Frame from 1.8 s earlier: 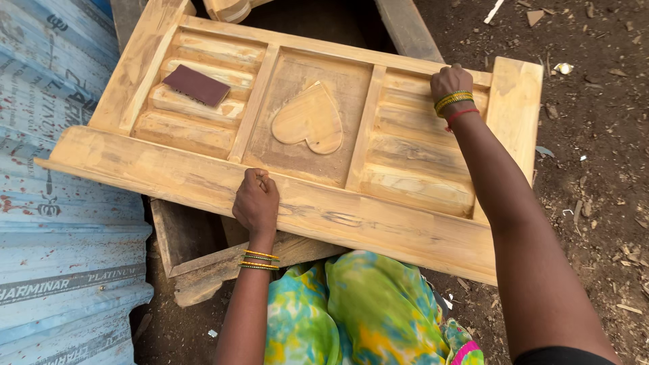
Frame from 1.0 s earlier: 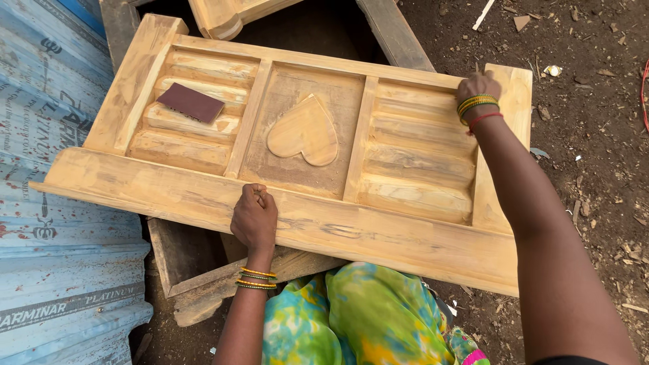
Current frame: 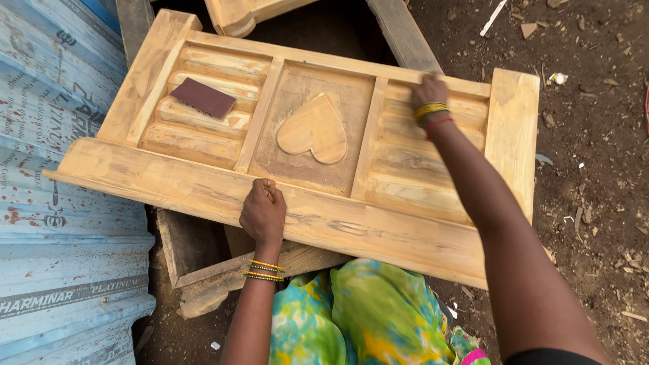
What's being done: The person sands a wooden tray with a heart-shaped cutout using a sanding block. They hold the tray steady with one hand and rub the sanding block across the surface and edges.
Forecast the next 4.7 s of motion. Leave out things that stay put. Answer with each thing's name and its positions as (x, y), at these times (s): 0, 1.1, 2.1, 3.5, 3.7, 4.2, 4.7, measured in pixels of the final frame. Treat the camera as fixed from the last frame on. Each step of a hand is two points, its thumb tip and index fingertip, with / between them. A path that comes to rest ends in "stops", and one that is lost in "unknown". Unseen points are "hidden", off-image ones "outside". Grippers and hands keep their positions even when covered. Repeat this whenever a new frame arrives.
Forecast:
small folded maroon sandpaper: hidden hidden hidden (408, 70) (392, 83) (363, 153) (375, 119)
right hand: (412, 94)/(417, 97) (417, 95)/(420, 99) (457, 94)/(459, 98) (407, 72)/(403, 74) (399, 83)/(395, 79) (369, 157)/(366, 151) (380, 119)/(382, 119)

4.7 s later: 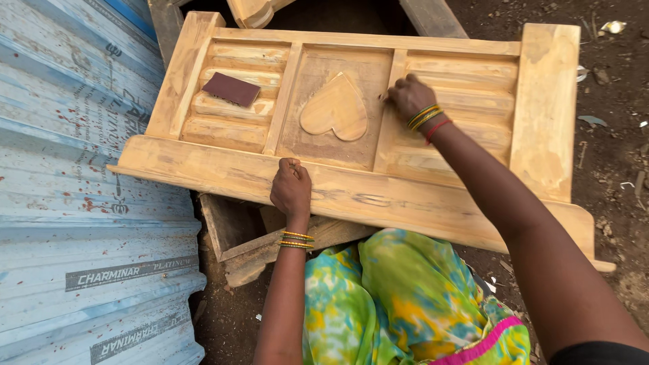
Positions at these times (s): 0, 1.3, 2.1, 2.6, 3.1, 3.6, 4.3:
small folded maroon sandpaper: (387, 97) (384, 120) (386, 102) (379, 152) (391, 118) (389, 119) (384, 144)
right hand: (393, 97)/(395, 96) (387, 114)/(388, 115) (391, 105)/(390, 107) (401, 163)/(384, 148) (399, 148)/(390, 126) (386, 130)/(384, 100) (412, 150)/(394, 131)

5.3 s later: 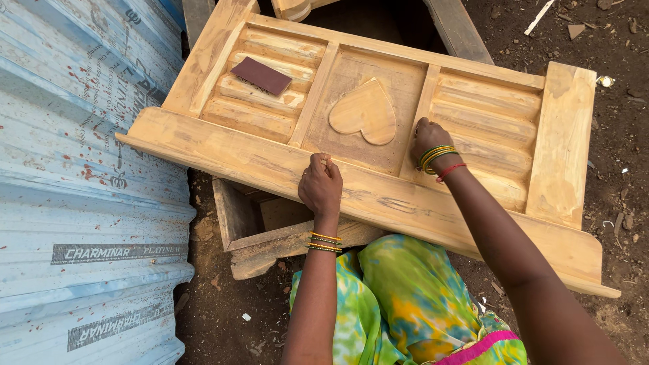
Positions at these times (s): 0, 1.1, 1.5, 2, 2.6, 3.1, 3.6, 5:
wooden tray panel with carved heart: (360, 128) (355, 125) (356, 124) (358, 122) (361, 125) (369, 137) (380, 129) (367, 129)
small folded maroon sandpaper: (415, 137) (404, 148) (419, 103) (422, 88) (414, 146) (417, 147) (412, 146) (419, 136)
left hand: (330, 161)/(324, 159) (326, 159)/(320, 157) (325, 158)/(320, 158) (326, 156)/(321, 154) (330, 156)/(324, 154) (378, 197)/(365, 194) (379, 169)/(375, 164) (268, 171)/(238, 174)
right hand: (420, 134)/(426, 127) (404, 162)/(408, 136) (410, 120)/(417, 108) (417, 99)/(425, 78) (408, 166)/(411, 147) (411, 159)/(422, 127) (404, 172)/(407, 142) (414, 158)/(415, 140)

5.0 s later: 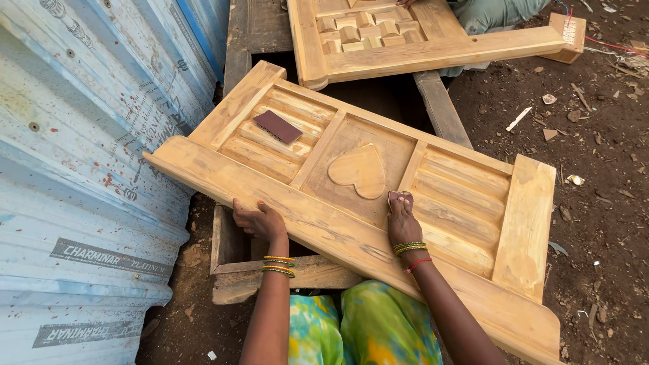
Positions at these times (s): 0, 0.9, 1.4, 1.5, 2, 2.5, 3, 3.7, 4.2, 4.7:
small folded maroon sandpaper: (398, 199) (364, 147) (348, 152) (358, 141) (330, 150) (334, 148) (336, 156) (346, 140) (337, 145) (362, 121)
left hand: (260, 203)/(233, 201) (257, 203)/(238, 194) (255, 200)/(239, 192) (254, 198)/(239, 190) (249, 200)/(234, 193) (248, 199)/(226, 195) (242, 194)/(219, 201) (242, 192)/(220, 203) (241, 194)/(221, 204) (241, 189)/(218, 199)
right hand: (390, 216)/(393, 201) (372, 158)/(366, 150) (364, 167)/(353, 157) (367, 147)/(361, 141) (348, 145)/(335, 148) (351, 145)/(337, 148) (357, 154)/(339, 154) (359, 139)/(353, 132) (334, 152)/(329, 153) (360, 129)/(354, 125)

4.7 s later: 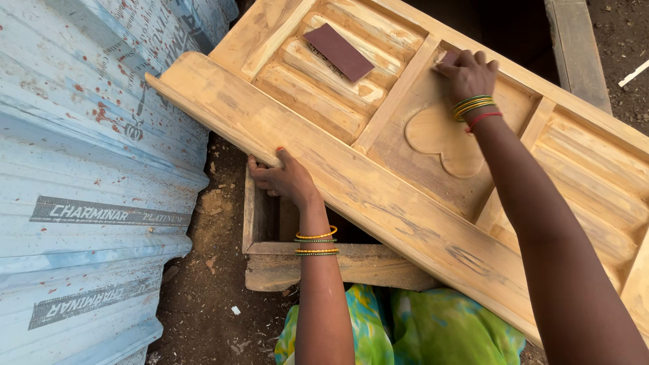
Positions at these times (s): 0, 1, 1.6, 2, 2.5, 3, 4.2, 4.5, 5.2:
small folded maroon sandpaper: (446, 62) (417, 182) (418, 173) (387, 155) (430, 180) (415, 169) (435, 176) (390, 150) (454, 167)
left hand: (278, 144)/(245, 153) (277, 149)/(249, 158) (278, 151)/(251, 160) (280, 152)/(254, 161) (282, 152)/(255, 161) (287, 151)/(259, 160) (291, 145)/(263, 154) stops
right hand: (440, 74)/(433, 66) (426, 189)/(411, 177) (429, 188)/(419, 179) (406, 161)/(396, 157) (443, 186)/(436, 182) (429, 182)/(429, 180) (446, 187)/(445, 179) (400, 161)/(400, 156) (469, 176)/(463, 168)

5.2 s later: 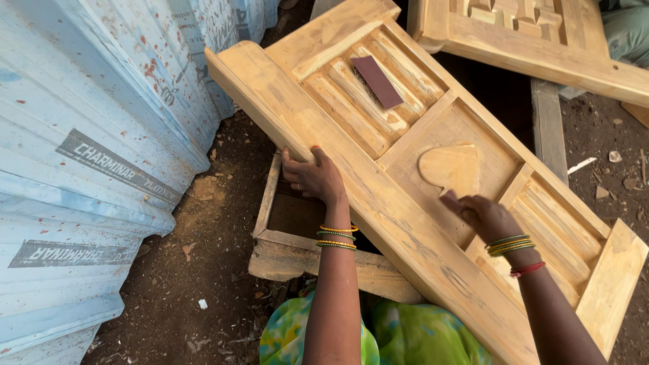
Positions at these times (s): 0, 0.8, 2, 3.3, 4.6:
small folded maroon sandpaper: (451, 201) (470, 224) (480, 206) (463, 233) (477, 213)
left hand: (316, 147)/(284, 149) (308, 151)/(276, 154) stops
right hand: (464, 211)/(459, 203) (510, 212)/(483, 211) (491, 227)/(472, 222) (469, 240)/(462, 238) (488, 231)/(468, 229)

